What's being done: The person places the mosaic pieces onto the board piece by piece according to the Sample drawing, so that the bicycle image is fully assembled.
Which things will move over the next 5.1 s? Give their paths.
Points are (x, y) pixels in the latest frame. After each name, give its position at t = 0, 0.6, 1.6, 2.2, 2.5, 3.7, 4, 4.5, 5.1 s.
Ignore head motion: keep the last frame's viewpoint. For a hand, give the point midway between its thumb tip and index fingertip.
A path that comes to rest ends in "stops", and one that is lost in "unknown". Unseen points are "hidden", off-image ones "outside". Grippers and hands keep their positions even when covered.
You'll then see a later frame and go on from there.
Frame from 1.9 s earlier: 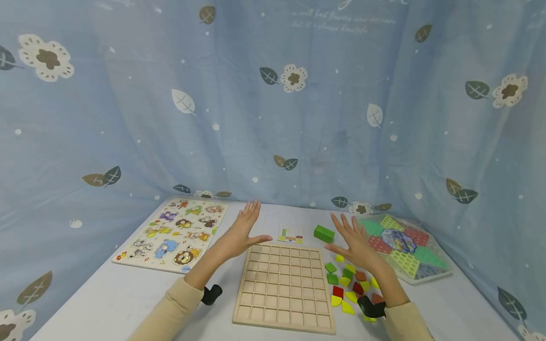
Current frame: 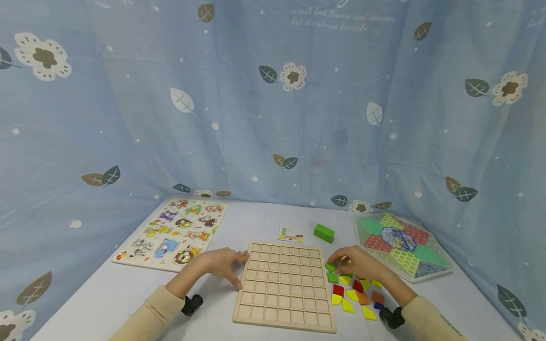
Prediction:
green square mosaic tile: (331, 267) (337, 265) (297, 245) (269, 248) (261, 256) (264, 265) stops
right hand: (331, 270) (335, 267) (297, 249) (268, 251) (259, 260) (262, 270) (262, 270) (262, 270) (264, 266)

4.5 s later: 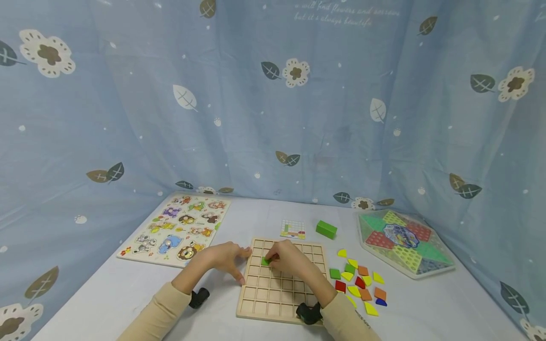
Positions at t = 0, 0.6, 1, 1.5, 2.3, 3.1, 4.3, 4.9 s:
green square mosaic tile: (334, 273) (334, 273) (334, 273) (334, 273) (334, 273) (335, 273) (316, 267) (299, 265)
right hand: (265, 266) (266, 262) (271, 261) (288, 266) (325, 268) (332, 277) (313, 273) (296, 271)

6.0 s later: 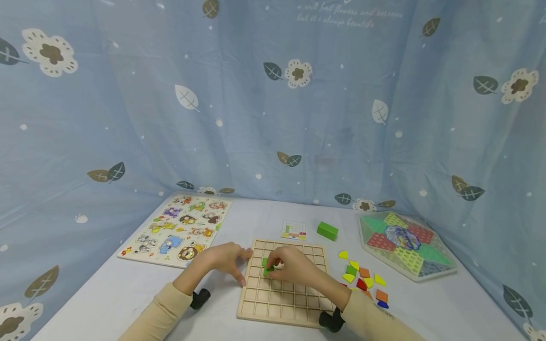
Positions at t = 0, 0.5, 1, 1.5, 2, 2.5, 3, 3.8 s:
right hand: (265, 276) (263, 278) (263, 278) (267, 278) (289, 269) (320, 258) (340, 255) (341, 259)

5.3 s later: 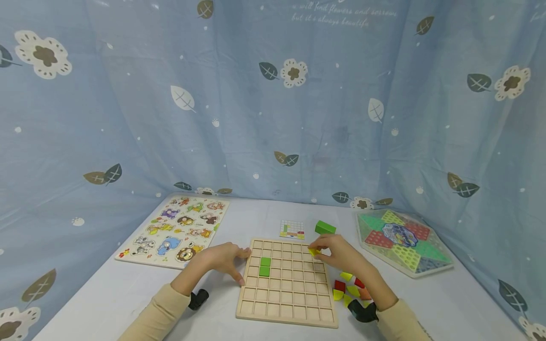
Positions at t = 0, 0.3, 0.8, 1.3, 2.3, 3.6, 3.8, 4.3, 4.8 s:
yellow quarter-circle mosaic tile: (314, 252) (305, 257) (289, 264) (276, 261) stops
right hand: (311, 256) (300, 261) (285, 269) (272, 266) (276, 267) (313, 271) (325, 272) (350, 273) (351, 276)

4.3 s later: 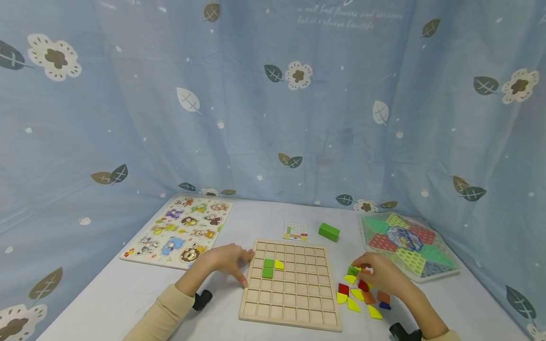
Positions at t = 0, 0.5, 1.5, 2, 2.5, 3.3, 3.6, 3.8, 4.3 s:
green square mosaic tile: (353, 271) (353, 272) (354, 273) (353, 269) (333, 270) (284, 272) (273, 274) (268, 277) (266, 282)
right hand: (354, 277) (354, 280) (354, 281) (352, 276) (333, 275) (284, 277) (272, 280) (267, 283) (265, 288)

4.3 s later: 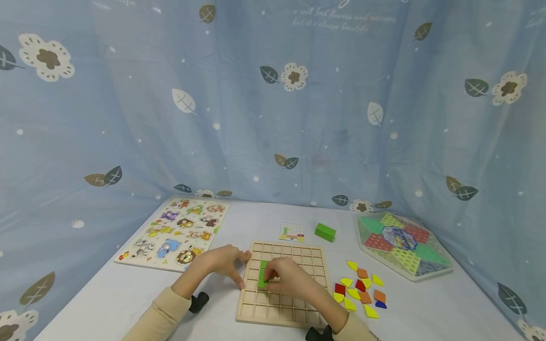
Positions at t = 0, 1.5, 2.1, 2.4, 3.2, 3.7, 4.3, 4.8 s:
right hand: (262, 289) (267, 288) (299, 283) (326, 273) (351, 270) (348, 271) (347, 273) (345, 268)

